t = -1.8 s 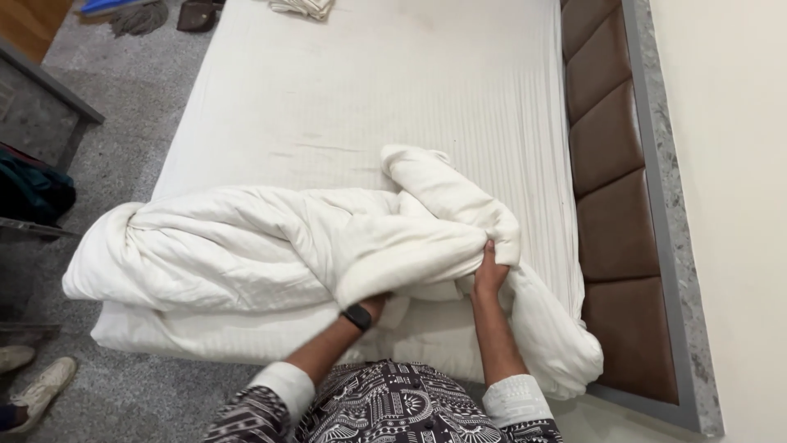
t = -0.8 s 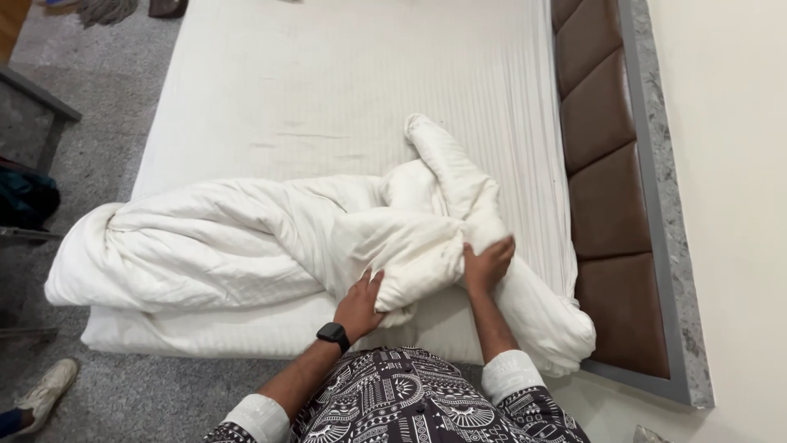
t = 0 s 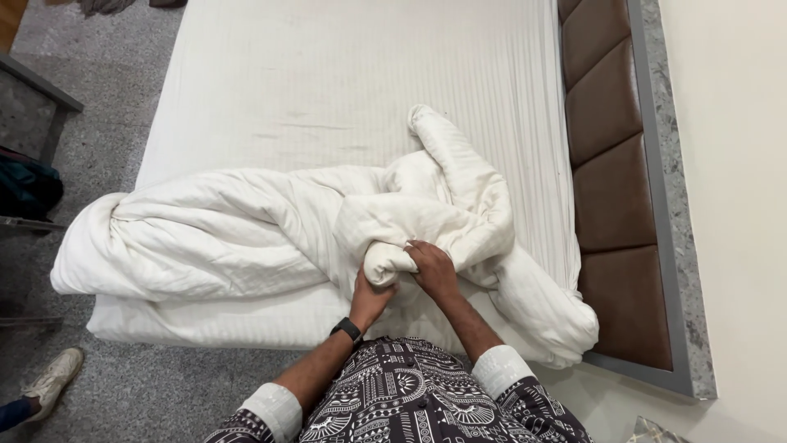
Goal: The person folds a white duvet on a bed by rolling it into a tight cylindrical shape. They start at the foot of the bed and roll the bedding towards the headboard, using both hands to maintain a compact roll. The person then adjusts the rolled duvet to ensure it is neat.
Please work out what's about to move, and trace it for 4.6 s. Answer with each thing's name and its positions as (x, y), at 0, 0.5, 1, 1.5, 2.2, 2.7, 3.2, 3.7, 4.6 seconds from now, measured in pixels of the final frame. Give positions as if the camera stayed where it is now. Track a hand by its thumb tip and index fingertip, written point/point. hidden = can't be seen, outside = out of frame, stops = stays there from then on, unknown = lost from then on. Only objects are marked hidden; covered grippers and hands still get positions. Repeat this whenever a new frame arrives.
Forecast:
white duvet: (326, 234) (328, 231) (332, 229) (327, 225) (321, 210) (328, 198) (323, 192) (324, 193) (306, 184)
left hand: (401, 284)/(371, 255) (373, 228)/(392, 209) (405, 292)/(383, 287) (394, 254)/(379, 221) (382, 244)/(384, 222) (377, 238)/(342, 209) (328, 235)/(344, 233) (339, 237)/(351, 238) (320, 228)/(334, 208)
right hand: (405, 263)/(404, 247) (447, 225)/(445, 212) (474, 237)/(475, 225) (441, 264)/(448, 242) (420, 239)/(432, 222) (412, 240)/(427, 228) (417, 230)/(431, 217) (365, 276)/(371, 224) (367, 254)/(370, 218)

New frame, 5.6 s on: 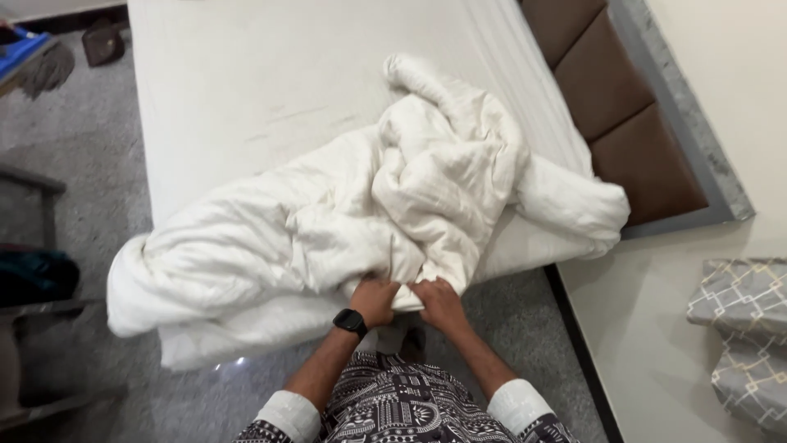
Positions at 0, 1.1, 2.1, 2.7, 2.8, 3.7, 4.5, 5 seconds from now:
white duvet: (359, 212) (352, 194) (351, 190) (349, 187) (349, 190) (356, 197) (354, 191) (358, 191)
left hand: (385, 303)/(389, 295) (373, 265)/(366, 258) (371, 277)/(370, 266) (374, 270)/(390, 224) (378, 267)/(395, 231) (372, 272)/(371, 257) (341, 231)/(350, 205) (341, 220)/(357, 215)
right hand: (419, 305)/(410, 286) (398, 265)/(391, 233) (406, 257)/(401, 241) (408, 247)/(405, 232) (408, 246)/(405, 226) (377, 280)/(383, 232) (394, 264)/(386, 237) (391, 271)/(384, 239)

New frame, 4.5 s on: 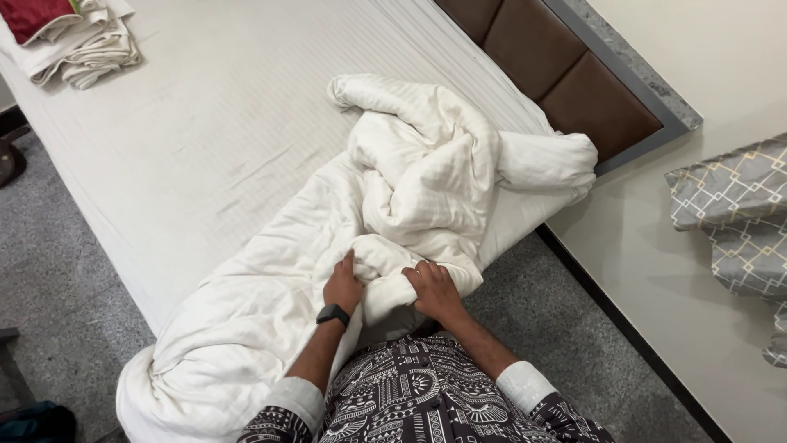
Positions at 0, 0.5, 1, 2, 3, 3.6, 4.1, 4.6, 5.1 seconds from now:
white duvet: (354, 236) (359, 235) (356, 235) (357, 237) (353, 248) (354, 253) (368, 253) (365, 254) (360, 249)
left hand: (354, 278)/(351, 249) (354, 270)/(366, 258) (331, 258)/(326, 240) (387, 309)/(384, 282) (389, 321)/(383, 314) (369, 350)/(366, 345) (415, 339)/(389, 314) (378, 331)/(366, 317) (408, 345)/(388, 330)
right hand: (422, 292)/(405, 269) (419, 298)/(400, 271) (418, 307)/(404, 295) (407, 301)/(391, 274) (414, 311)/(400, 295) (415, 303)/(399, 292) (411, 291)/(394, 280) (411, 291)/(402, 265) (415, 284)/(396, 271)

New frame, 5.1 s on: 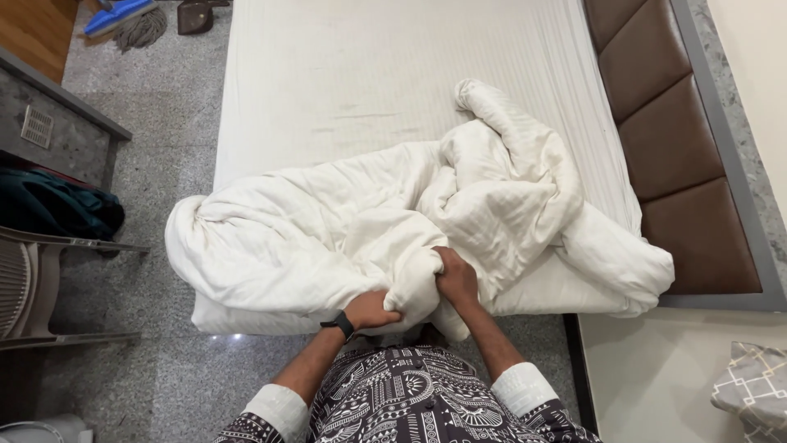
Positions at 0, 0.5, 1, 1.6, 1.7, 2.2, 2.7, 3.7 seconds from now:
white duvet: (412, 215) (411, 215) (415, 217) (415, 217) (409, 216) (396, 217) (390, 205) (381, 197)
left hand: (403, 318)/(394, 301) (411, 296)/(402, 282) (403, 329)/(401, 306) (420, 246)/(387, 232) (414, 262)/(394, 234) (410, 262)/(407, 247) (378, 260)/(409, 240) (356, 259)/(366, 254)
right hand: (439, 270)/(430, 248) (432, 278)/(429, 246) (467, 256)/(463, 242) (431, 290)/(422, 276) (426, 297)/(418, 277) (392, 304)/(417, 270) (407, 298)/(407, 277) (386, 292)/(383, 276)

